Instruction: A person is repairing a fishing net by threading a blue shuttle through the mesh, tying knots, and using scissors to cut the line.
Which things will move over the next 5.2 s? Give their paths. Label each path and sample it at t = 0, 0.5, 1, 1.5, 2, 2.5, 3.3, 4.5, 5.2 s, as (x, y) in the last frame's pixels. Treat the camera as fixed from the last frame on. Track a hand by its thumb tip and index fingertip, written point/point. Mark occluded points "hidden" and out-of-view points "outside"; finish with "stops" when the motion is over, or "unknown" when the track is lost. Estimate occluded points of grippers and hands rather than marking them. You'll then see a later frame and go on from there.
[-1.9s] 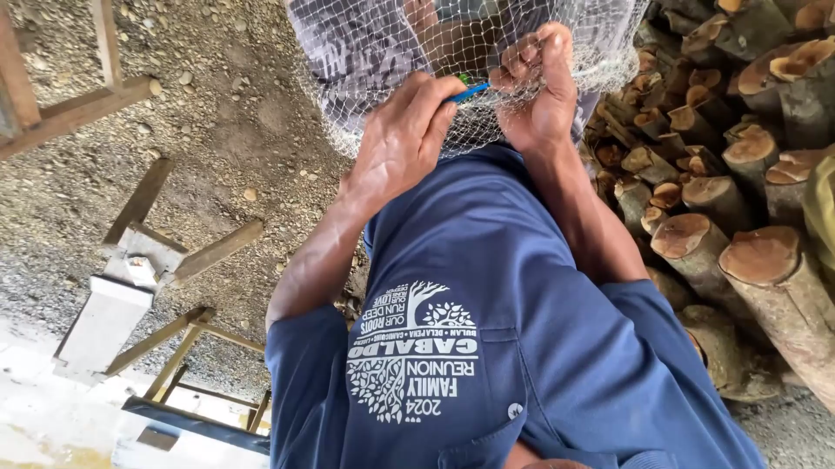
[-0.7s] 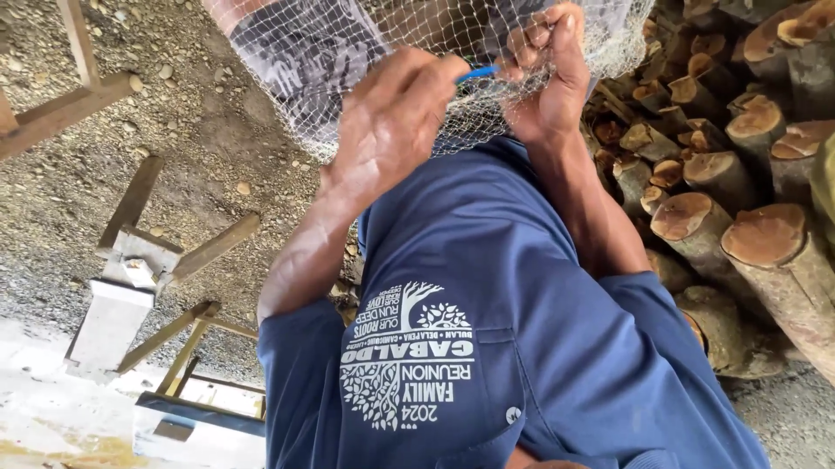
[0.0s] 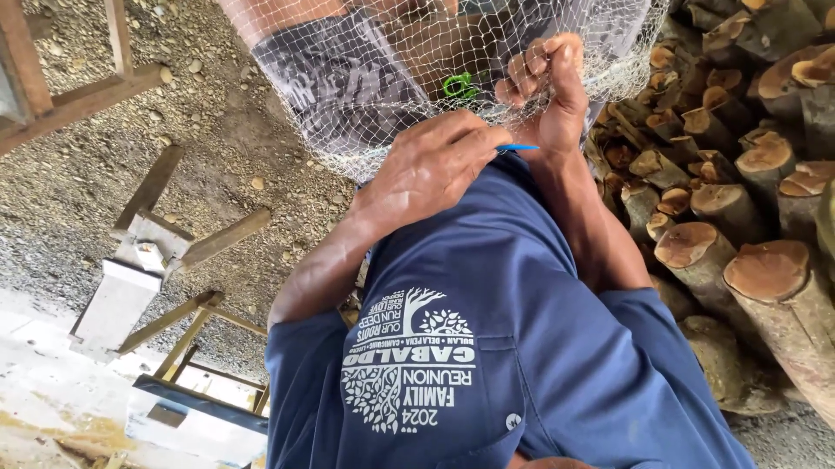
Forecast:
blue netting shuttle: (500, 147) (503, 145) (489, 81) (509, 60) (509, 85) (509, 68) (493, 60) (536, 30) (593, 156)
white fishing net: (450, 76) (461, 80) (473, 81) (480, 82) (460, 86) (454, 84) (447, 89) (443, 78) (444, 97)
left hand: (491, 148)/(506, 137) (496, 146)/(509, 136) (484, 86)/(493, 73) (497, 61)/(509, 55) (507, 90)/(510, 80) (502, 78)/(502, 66) (481, 67)/(486, 58) (518, 34)/(539, 5) (626, 185)/(631, 190)
right hand: (559, 49)/(549, 55) (576, 49)/(565, 55) (591, 49)/(579, 55) (586, 58)/(570, 61) (568, 55)/(568, 56) (566, 51)/(565, 50) (561, 50)/(539, 53) (545, 59)/(540, 65) (539, 59)/(558, 58)

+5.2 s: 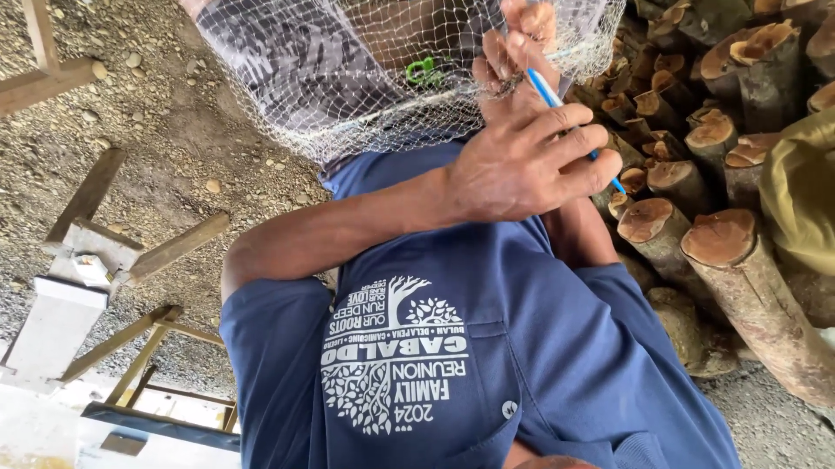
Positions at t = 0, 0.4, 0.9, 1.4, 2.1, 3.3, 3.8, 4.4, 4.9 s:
blue netting shuttle: (571, 128) (609, 196) (667, 235) (703, 261) (718, 284) hidden (454, 5) (457, 19) (462, 37)
left hand: (605, 154)/(609, 159) (613, 203)/(642, 201) (666, 240)/(689, 227) (701, 269)/(728, 259) (715, 294)/(737, 288) unknown
right hand: (512, 34)/(530, 33) (508, 32)/(534, 31) (498, 27)/(515, 31) (496, 32)/(521, 30) (492, 37)/(520, 30) (490, 45)/(496, 42) (495, 44)/(488, 40) (491, 48)/(491, 51) (496, 42)/(497, 71)

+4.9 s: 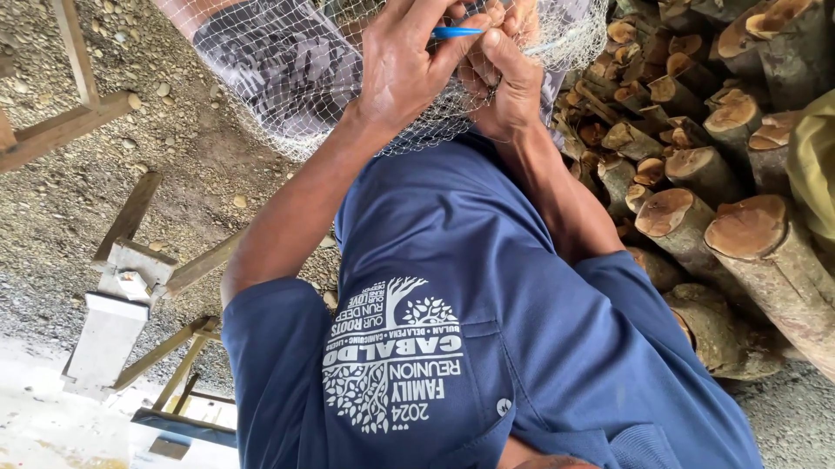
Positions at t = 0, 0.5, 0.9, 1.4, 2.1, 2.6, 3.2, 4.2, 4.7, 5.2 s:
blue netting shuttle: (446, 33) (449, 52) (462, 58) (459, 43) (413, 65) (435, 51) (442, 36) (467, 28) hidden hidden
white fishing net: (424, 76) (419, 77) (417, 81) (418, 81) (424, 78) (420, 78) (419, 69) (417, 65) (404, 65) (431, 75)
left hand: (485, 19)/(466, 10) (461, 28)/(479, 19) (457, 21)/(494, 32) (472, 32)/(496, 37) (454, 83)/(461, 20) (453, 51)/(460, 45) (454, 36)/(462, 26) (465, 31)/outside unknown
right hand: (486, 34)/(491, 64) (487, 41)/(498, 47) (492, 46)/(493, 66) (487, 52)/(494, 67) (501, 40)/(519, 46) (501, 45)/(523, 49) (489, 34)/(510, 37) (488, 31)/(507, 37) (490, 23)/(481, 23) (475, 32)/(488, 34)

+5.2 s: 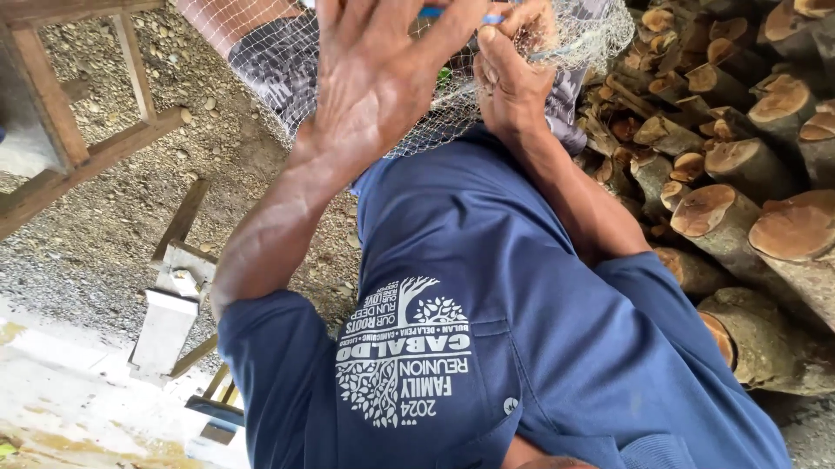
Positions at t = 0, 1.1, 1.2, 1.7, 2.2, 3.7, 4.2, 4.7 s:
blue netting shuttle: hidden (457, 135) (436, 135) (431, 243) (429, 225) (586, 215) (576, 194) (587, 199)
white fishing net: (437, 76) (419, 73) (417, 73) (420, 82) (416, 85) (406, 73) (402, 74) (399, 68)
right hand: (479, 31)/(493, 32) (478, 39)/(491, 37) (476, 43)/(502, 43) (477, 63)/(489, 51) (478, 58)/(498, 46) (468, 70)/(498, 53) (461, 56)/(494, 46) (466, 58)/(494, 42)

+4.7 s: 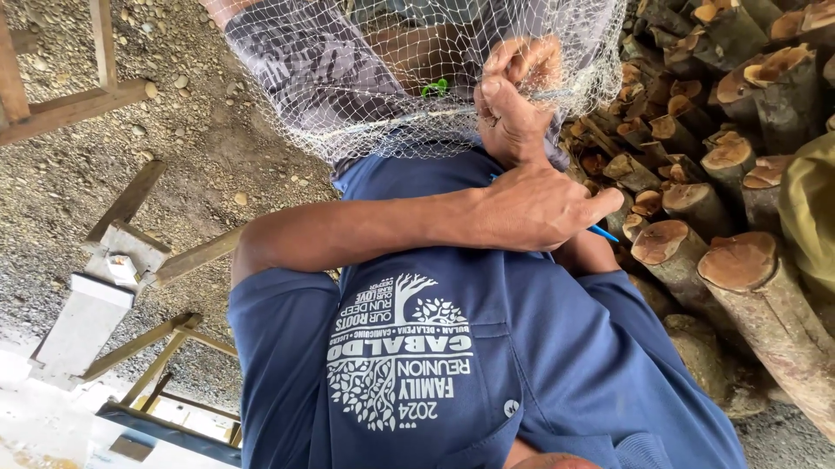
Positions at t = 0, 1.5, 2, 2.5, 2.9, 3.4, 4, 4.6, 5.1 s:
blue netting shuttle: (579, 221) (448, 101) (462, 86) (496, 76) (523, 75) (535, 194) (446, 103) (278, 216) (287, 241)
left hand: (576, 210)/(601, 206) (468, 100)/(478, 93) (486, 89)/(497, 75) (524, 100)/(527, 55) (532, 76)/(548, 52) (542, 197)/(569, 206) (460, 117)/(456, 108) (306, 205)/(314, 178) (309, 241)/(331, 240)
right hand: (485, 78)/(511, 68) (497, 102)/(521, 99) (499, 94)/(510, 93) (490, 84)/(508, 74) (491, 76)/(490, 82) (507, 93)/(484, 86) (488, 76)/(514, 79) (487, 79)/(506, 73) (482, 83)/(499, 73)

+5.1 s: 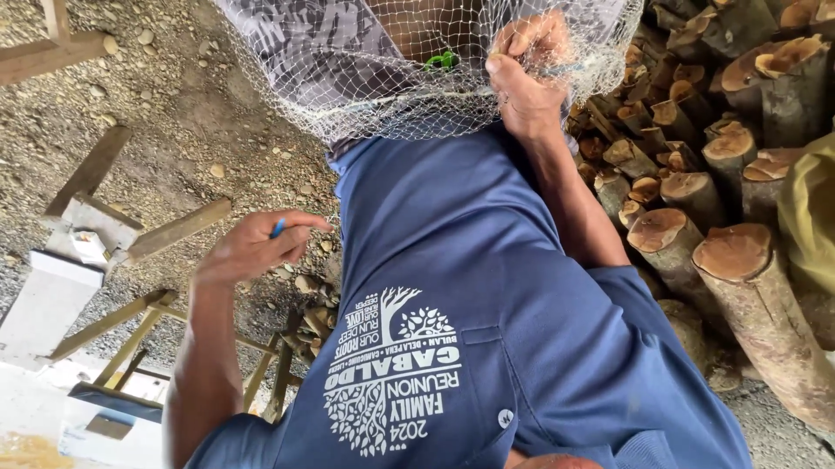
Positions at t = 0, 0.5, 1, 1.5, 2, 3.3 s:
blue netting shuttle: (278, 228) (219, 221) (398, 182) (505, 184) (512, 195) (494, 60)
white fishing net: (433, 68) (436, 75) (431, 73) (425, 69) (430, 68) (448, 57)
left hand: (303, 229)/(325, 227) (247, 224)/(290, 225) (413, 174)/(419, 171) (494, 171)/(488, 174) (506, 181)/(495, 184) (493, 70)/(495, 58)
right hand: (493, 62)/(512, 52) (492, 71)/(507, 70) (489, 62)/(492, 40) (487, 49)/(500, 56) (504, 42)/(511, 78) (574, 44)/(561, 48)

